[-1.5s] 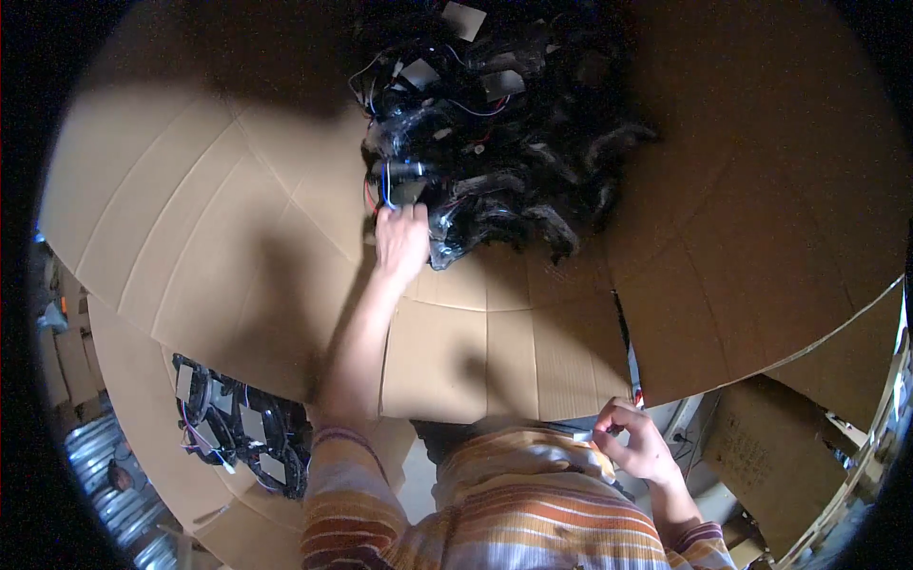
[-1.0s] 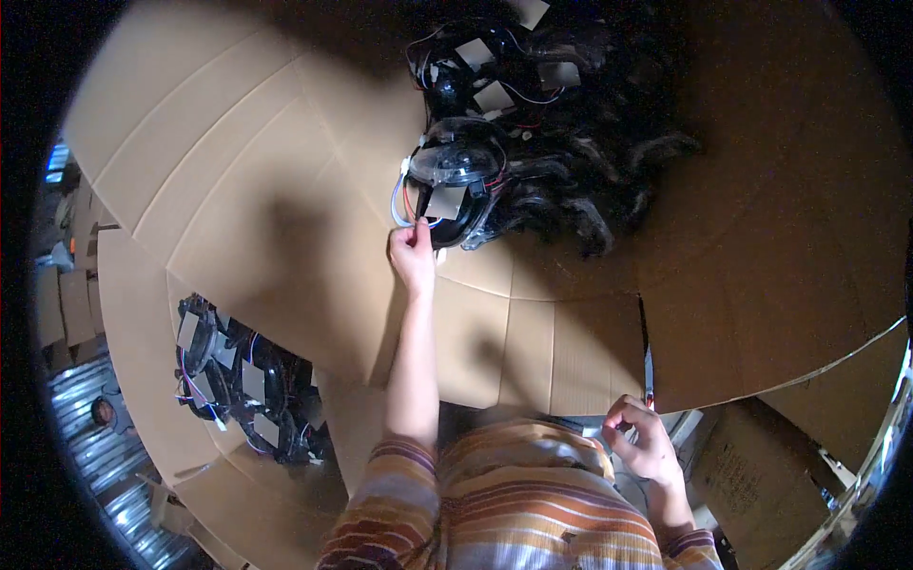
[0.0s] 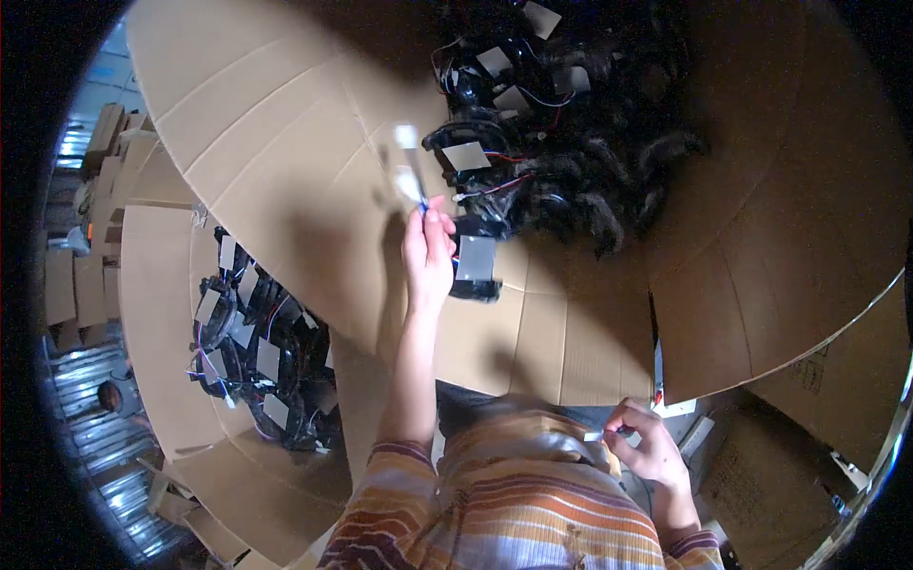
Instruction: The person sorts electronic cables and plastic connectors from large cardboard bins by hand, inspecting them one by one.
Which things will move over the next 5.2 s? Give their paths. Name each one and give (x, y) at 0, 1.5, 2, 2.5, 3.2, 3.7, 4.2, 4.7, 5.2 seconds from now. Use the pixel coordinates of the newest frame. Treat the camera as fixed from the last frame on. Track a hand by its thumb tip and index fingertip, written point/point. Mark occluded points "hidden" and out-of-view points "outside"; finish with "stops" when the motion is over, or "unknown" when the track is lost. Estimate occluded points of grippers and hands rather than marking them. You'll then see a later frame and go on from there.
white test plug with cable: (595, 436) (601, 443) (641, 443) (630, 442) (633, 437) (602, 439) (588, 431) (577, 439) (600, 418)
black lamp with wired connectors: (474, 259) (551, 364) (557, 359) (542, 341) (179, 358) (217, 287) stops
black lamp with wired connectors: (465, 151) (465, 151) (465, 151) (465, 151) (465, 151) (465, 151) (491, 208) (520, 324) (564, 342)
left hand: (433, 215)/(445, 204) (555, 461)/(534, 450) (560, 428)/(570, 426) (544, 415)/(555, 412) (99, 406)/(88, 389) (494, 172)/(499, 158) (477, 187)/(472, 193) (523, 313)/(543, 305) (551, 413)/(549, 412)
right hand: (610, 441)/(610, 434) (617, 451)/(624, 442) (656, 444)/(659, 439) (645, 446)/(650, 442) (649, 441)/(651, 437) (621, 444)/(623, 439) (607, 435)/(607, 432) (596, 442)/(599, 434) (618, 424)/(620, 418)

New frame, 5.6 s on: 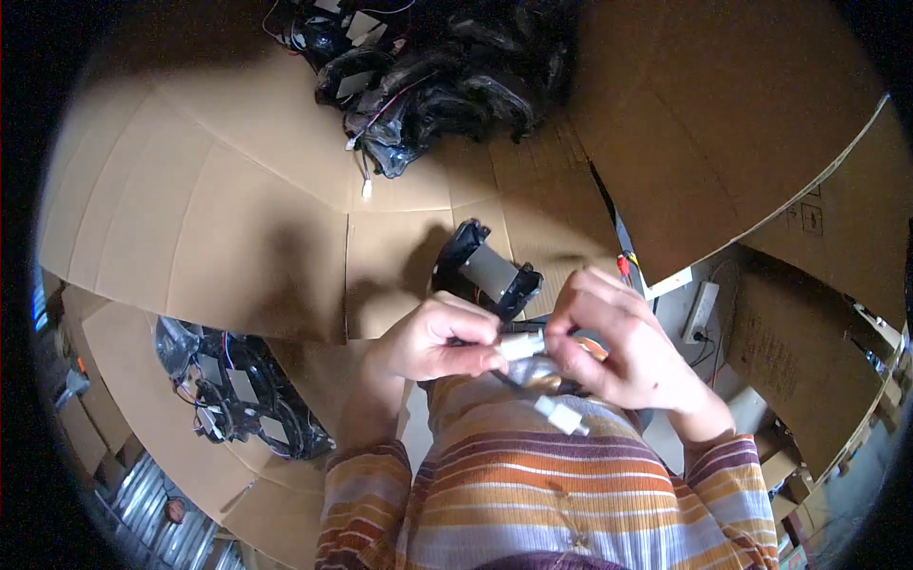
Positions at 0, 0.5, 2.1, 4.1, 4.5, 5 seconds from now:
white test plug with cable: (532, 342) (600, 331) (575, 348) (531, 332) (533, 314) (532, 308)
black lamp with wired connectors: (488, 271) (474, 253) (193, 376) stops
black lamp with wired connectors: (389, 121) (389, 121) (389, 121) (428, 244) (458, 247) (440, 241)
left hand: (502, 364)/(489, 364) (476, 317)/(486, 305) (366, 158)/(382, 155) (462, 302)/(483, 301) (483, 305)/(492, 282) (475, 304)/(485, 277)
right hand: (559, 345)/(567, 332) (623, 332)/(625, 324) (598, 343)/(600, 334) (552, 331)/(553, 321) (554, 315)/(554, 309) (560, 313)/(570, 305)

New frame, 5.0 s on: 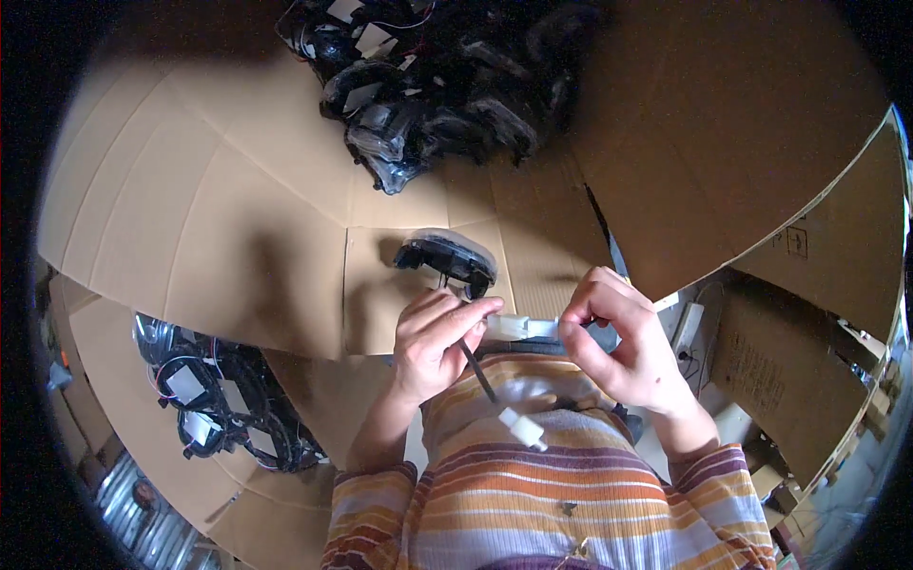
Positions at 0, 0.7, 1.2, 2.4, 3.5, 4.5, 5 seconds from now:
white test plug with cable: (542, 329) (535, 303) (578, 315) (579, 367) (569, 347) (583, 339) (572, 349)
black lamp with wired connectors: (448, 261) (446, 264) (441, 278) (446, 274) (197, 424) stops
black lamp with wired connectors: hidden hidden hidden hidden hidden (365, 18) (357, 136)
left hand: (482, 325)/(495, 299) (489, 312)/(503, 290) (486, 322)/(495, 259) (487, 364)/(521, 323) (397, 51)/(406, 60) (385, 29)/(379, 24) (371, 93)/(398, 73)
right hand: (569, 334)/(578, 327) (561, 308)/(565, 304) (602, 319)/(602, 318) (614, 369)/(614, 358) (589, 349)/(587, 343) (594, 343)/(595, 340) (590, 350)/(590, 342)

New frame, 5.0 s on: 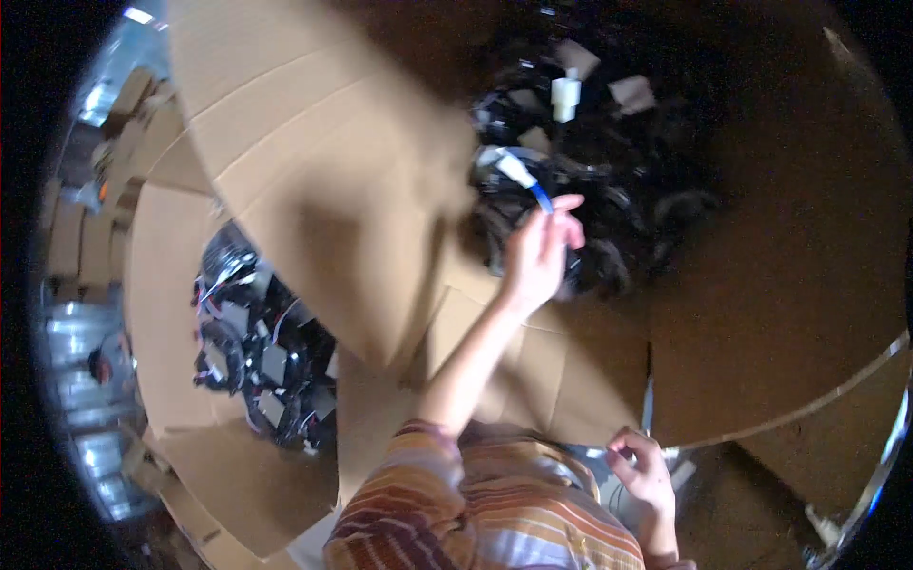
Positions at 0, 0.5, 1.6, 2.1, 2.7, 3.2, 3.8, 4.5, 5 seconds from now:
white test plug with cable: (596, 453) (600, 447) (613, 453) (603, 455) (644, 458) (628, 467) (616, 451) (614, 463) (603, 455)
black lamp with wired connectors: (531, 235) (542, 349) (554, 377) (543, 372) (543, 370) (540, 352) (523, 347) (200, 347) (238, 308)
left hand: (560, 214)/(578, 202) (575, 394)/(594, 375) (587, 467)/(572, 475) (568, 458)/(557, 466) (565, 428)/(572, 435) (562, 420)/(571, 418) (555, 420)/(563, 413) (111, 374)/(91, 374) (544, 215)/(526, 203)
right hand: (609, 458)/(611, 453) (613, 455)/(617, 447) (627, 454)/(631, 457) (620, 463)/(623, 458) (657, 466)/(652, 467) (639, 475)/(636, 476) (628, 463)/(628, 464) (628, 470)/(621, 475) (616, 463)/(610, 470)

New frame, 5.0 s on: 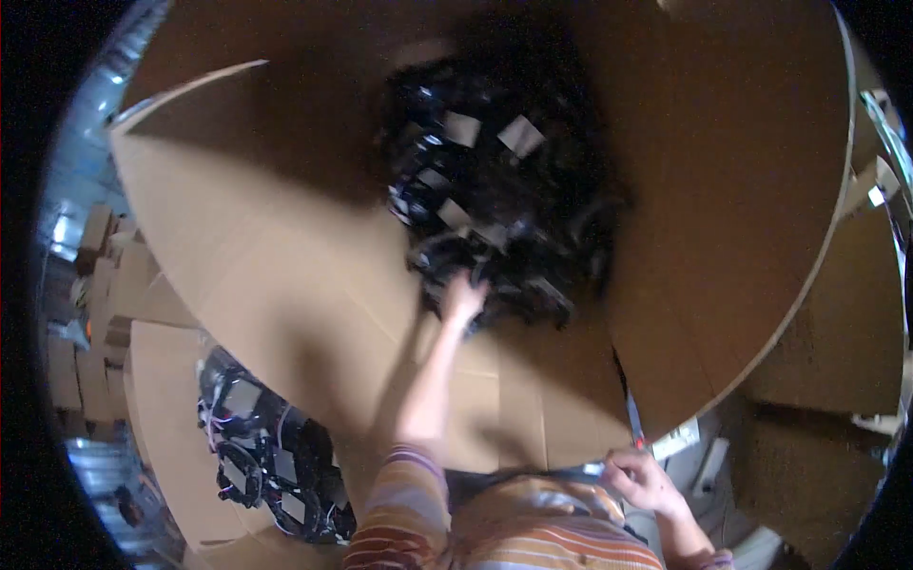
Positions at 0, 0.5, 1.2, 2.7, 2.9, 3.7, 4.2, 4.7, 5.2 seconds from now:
white test plug with cable: (593, 469) (597, 450) (577, 478) (586, 440) (587, 435) (519, 470) (478, 487) (589, 451) (576, 468)
black lamp with wired connectors: (505, 207) (524, 204) (519, 376) (549, 389) (549, 384) (554, 420) (544, 413) (503, 410) (544, 413)
left hand: (487, 281)/(470, 275) (521, 234)/(531, 230) (538, 398)/(551, 397) (540, 425)/(560, 407) (550, 425)/(568, 409) (523, 479)/(515, 463) (487, 474)/(516, 469) (530, 441)/(547, 442) (542, 456)/(556, 440)
right hand: (608, 472)/(606, 480) (609, 450)/(607, 466) (590, 479)/(591, 482) (602, 447)/(602, 452) (601, 443)/(605, 445) (566, 449)/(564, 452) (557, 436)/(555, 437) (597, 461)/(597, 460) (591, 475)/(590, 478)

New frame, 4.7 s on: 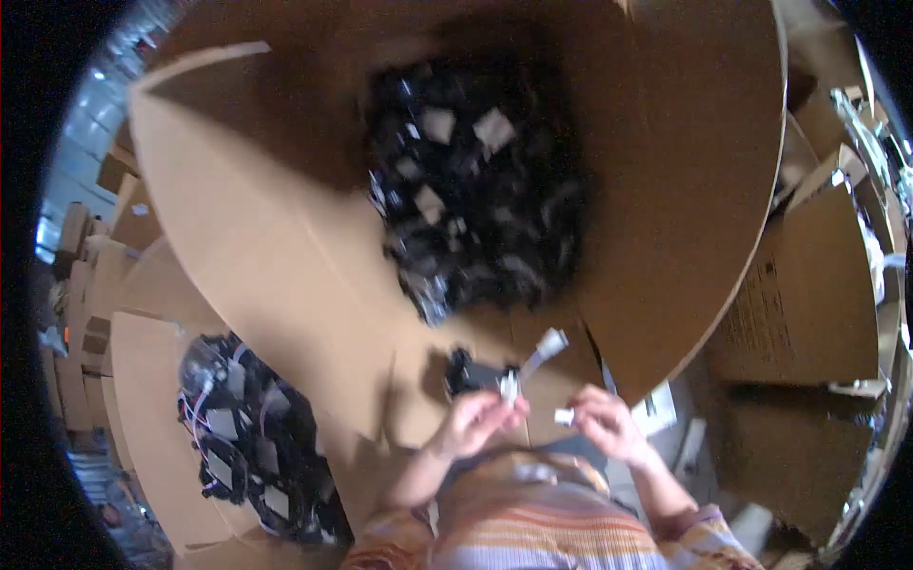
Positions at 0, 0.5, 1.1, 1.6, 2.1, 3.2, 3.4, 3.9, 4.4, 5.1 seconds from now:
white test plug with cable: (565, 416) (555, 430) (540, 405) (582, 424) (559, 436) (582, 413) (579, 417) (576, 403) (584, 407) (584, 421)
black lamp with wired connectors: (475, 379) (506, 388) (472, 366) (342, 401) (216, 423) stops
black lamp with wired connectors: hidden hidden hidden hidden hidden hidden hidden (501, 150) (537, 278) (540, 379)
left hand: (506, 408)/(522, 410) (518, 424)/(531, 406) (496, 402)/(508, 378) unknown
right hand: (575, 425)/(575, 425) (571, 434)/(570, 439) (558, 412)/(559, 419) (599, 425)/(597, 434) (576, 437)/(573, 443) (589, 421)/(581, 431) (588, 422)/(581, 433) (585, 406)/(578, 416) (594, 413)/(591, 425) (604, 425)/(600, 428)

